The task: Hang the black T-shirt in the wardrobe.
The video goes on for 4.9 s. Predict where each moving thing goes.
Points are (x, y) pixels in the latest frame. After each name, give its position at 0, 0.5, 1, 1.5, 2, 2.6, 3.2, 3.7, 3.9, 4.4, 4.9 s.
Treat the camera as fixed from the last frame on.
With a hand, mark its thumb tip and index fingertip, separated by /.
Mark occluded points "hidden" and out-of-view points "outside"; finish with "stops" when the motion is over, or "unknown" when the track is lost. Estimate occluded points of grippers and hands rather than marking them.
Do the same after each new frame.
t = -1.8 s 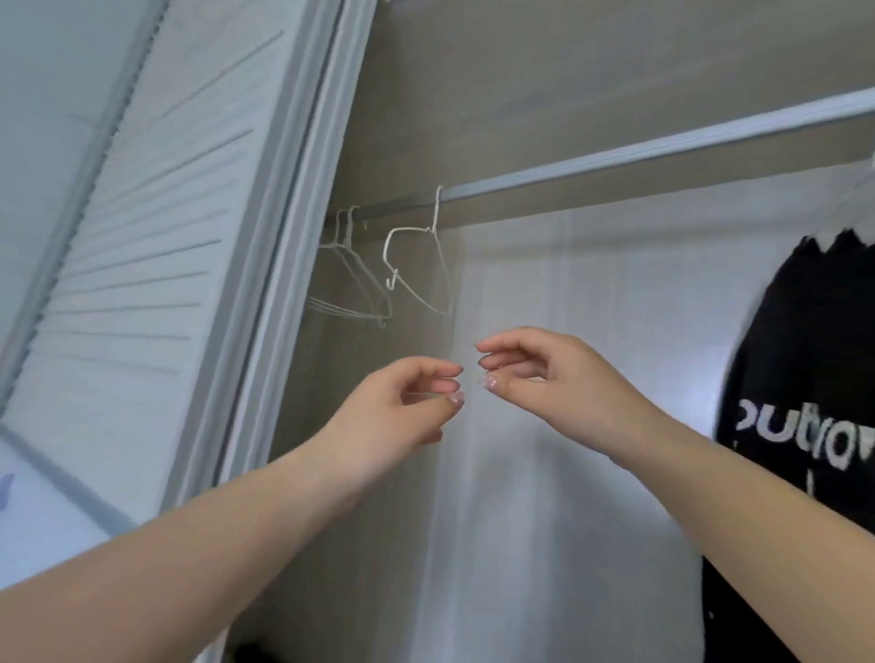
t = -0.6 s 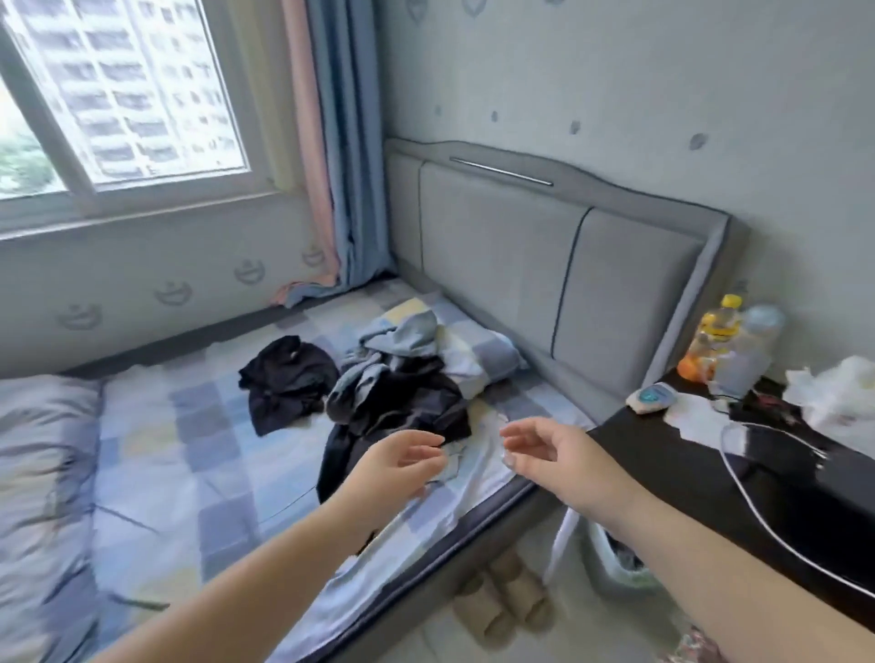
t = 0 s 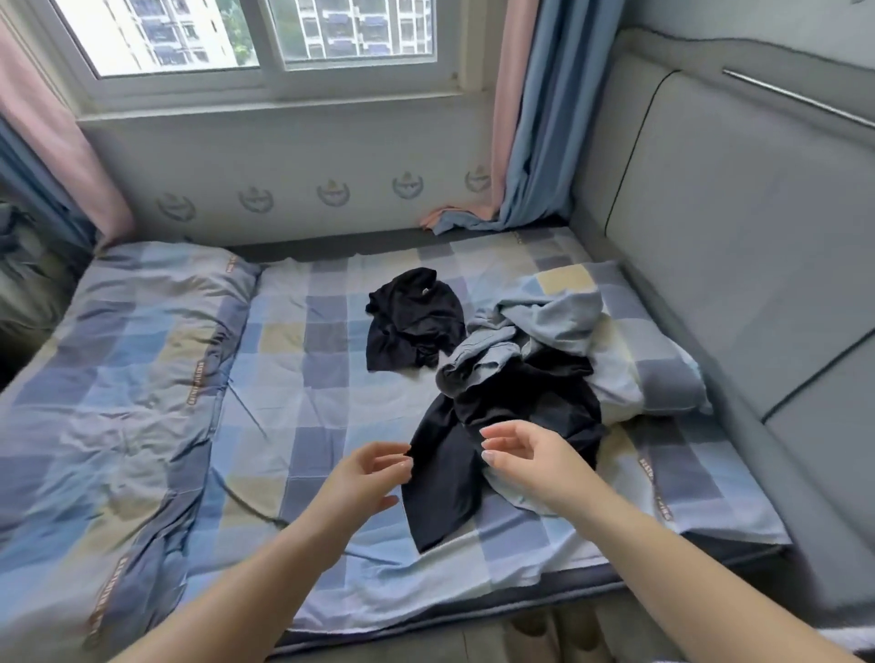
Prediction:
black T-shirt: (414, 320) (414, 320) (414, 320) (414, 320) (414, 320) (407, 326) (353, 317) (134, 409) outside (17, 448) (188, 518)
left hand: (412, 461)/(411, 450) (343, 365)/(344, 361) (326, 296)/(327, 293) (399, 311)/(396, 304) (420, 331)/(403, 318) (417, 330)/(417, 327) (324, 326)/(327, 330) (105, 309)/(136, 313) (26, 252)/(44, 275) outside (162, 289)/(151, 291)
right hand: (480, 455)/(478, 438) (407, 345)/(404, 335) (381, 295)/(379, 289) (430, 311)/(435, 307) (435, 299)/(450, 291) (416, 337)/(414, 334) (330, 340)/(314, 323) (146, 320)/(126, 309) (71, 325)/(44, 305) (133, 335)/(127, 305) (332, 394)/(374, 413)

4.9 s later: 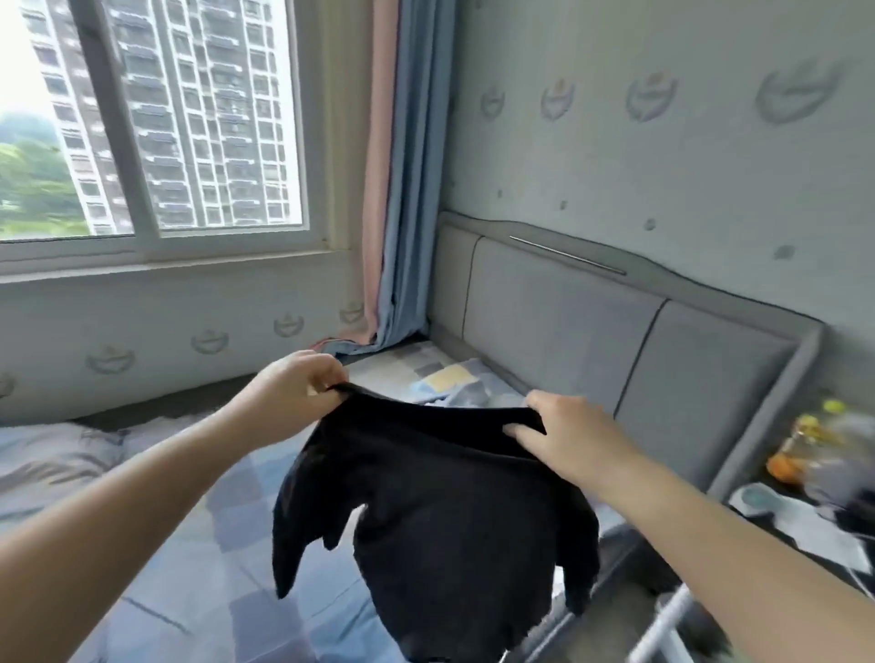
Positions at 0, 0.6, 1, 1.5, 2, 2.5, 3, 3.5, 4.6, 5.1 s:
black T-shirt: (444, 519) outside hidden hidden hidden hidden hidden hidden hidden hidden
left hand: (341, 394)/(346, 393) (809, 503)/(849, 522) unknown
right hand: (501, 419)/(528, 421) outside unknown

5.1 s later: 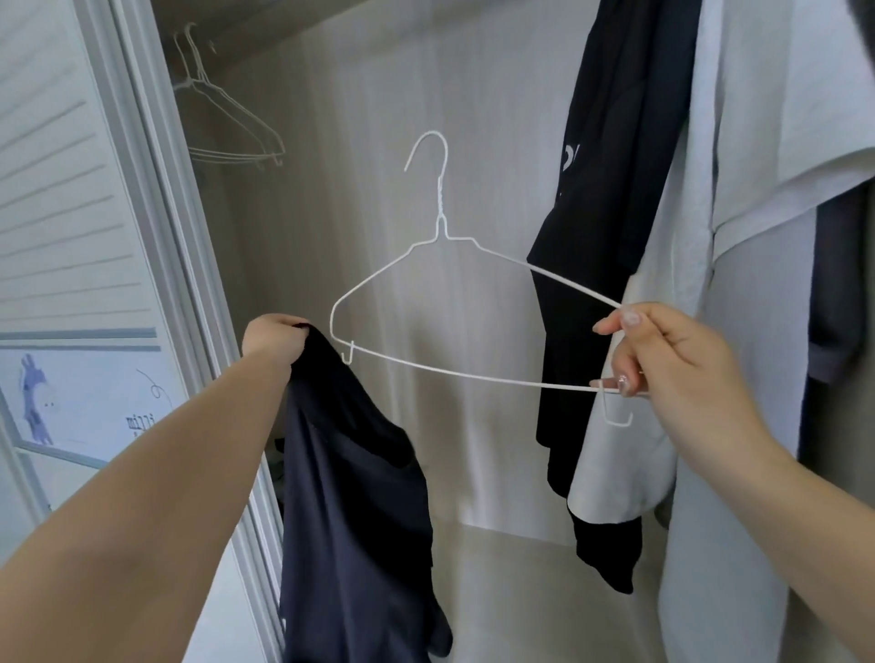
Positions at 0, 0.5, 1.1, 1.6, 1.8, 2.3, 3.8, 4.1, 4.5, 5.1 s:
black T-shirt: (355, 519) (348, 522) (386, 527) (451, 558) (415, 563) (386, 545) (500, 522) (499, 436) (511, 331) (536, 217)
white wire hanger: (472, 308) (467, 317) (456, 354) (439, 370) (455, 371) (375, 362) (485, 281) (462, 200) (434, 115) (490, 2)
left hand: (302, 330)/(313, 322) (306, 311)/(310, 313) (379, 301)/(377, 305) (406, 296)/(408, 316) (420, 293)/(420, 311) (339, 289)/(329, 314) (389, 293)/(374, 314) (381, 231)/(359, 277) (402, 159)/(410, 185) (513, 44)/(533, 48)
right hand: (625, 309)/(594, 333) (642, 320)/(606, 347) (617, 350)/(586, 376) (587, 378)/(577, 338) (471, 509)/(450, 455) (478, 541)/(505, 523) (574, 402)/(573, 375) (557, 261)/(527, 240) (510, 154)/(486, 153) (537, 23)/(540, 20)

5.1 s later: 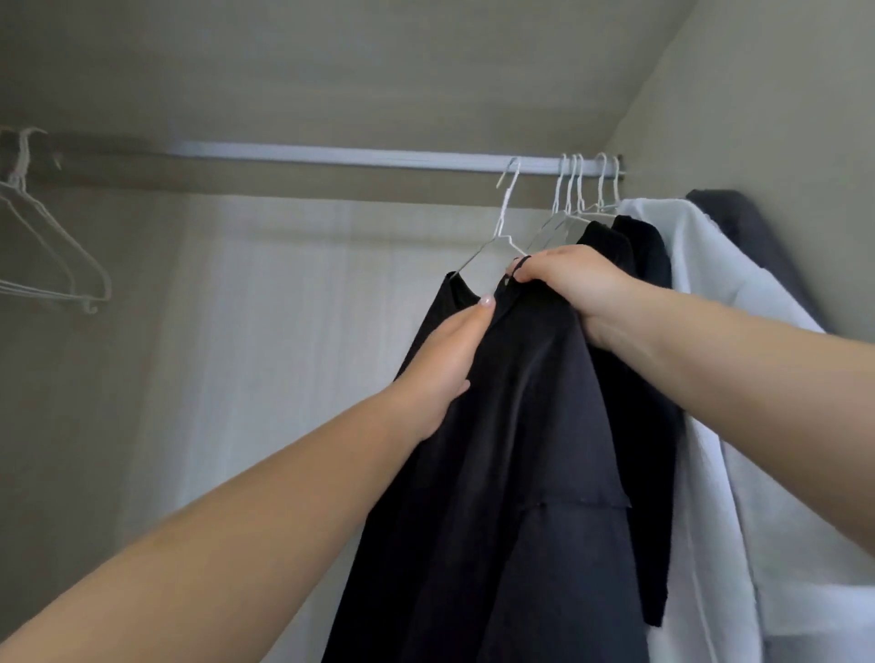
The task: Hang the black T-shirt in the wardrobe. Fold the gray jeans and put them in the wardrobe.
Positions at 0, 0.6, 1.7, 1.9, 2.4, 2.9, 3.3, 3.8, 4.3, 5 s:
black T-shirt: (499, 492) (542, 415) (553, 497) (553, 497) (553, 497) hidden hidden hidden hidden hidden
white wire hanger: (498, 253) (527, 215) (527, 267) hidden hidden hidden hidden hidden hidden hidden
left hand: (491, 293)/(504, 302) (558, 264)/(549, 243) (367, 515)/(382, 511) outside unknown
right hand: (514, 283)/(507, 279) (540, 219)/(545, 219) (412, 543)/(405, 500) outside/(333, 662) unknown

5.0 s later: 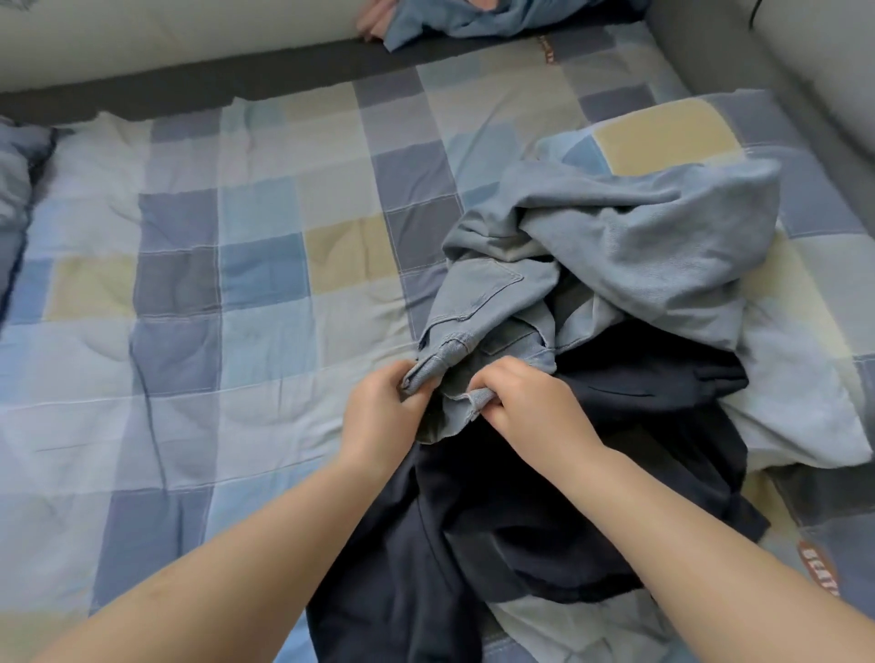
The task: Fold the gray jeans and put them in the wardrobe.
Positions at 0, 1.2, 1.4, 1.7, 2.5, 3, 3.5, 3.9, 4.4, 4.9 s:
gray jeans: (561, 280) hidden hidden hidden hidden hidden outside outside outside (147, 636)

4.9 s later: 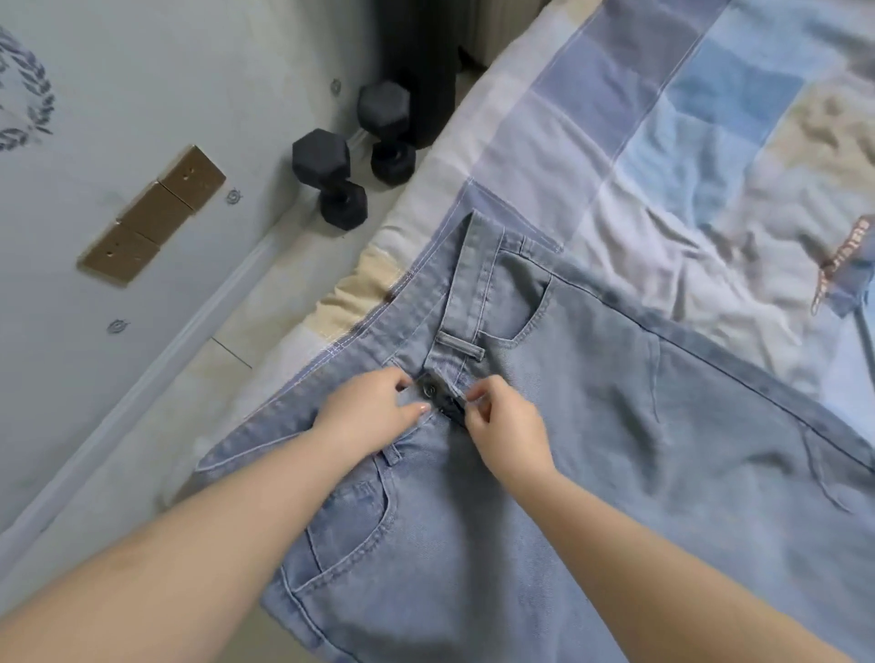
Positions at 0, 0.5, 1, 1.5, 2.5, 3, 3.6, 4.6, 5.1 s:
gray jeans: (574, 506) (584, 505) (523, 485) (523, 485) outside outside outside outside outside
left hand: (423, 399)/(409, 377) (394, 393)/(395, 365) (725, 569)/(745, 555) outside outside outside outside outside outside
right hand: (471, 402)/(468, 397) (454, 455)/(436, 429) outside outside outside outside outside outside outside

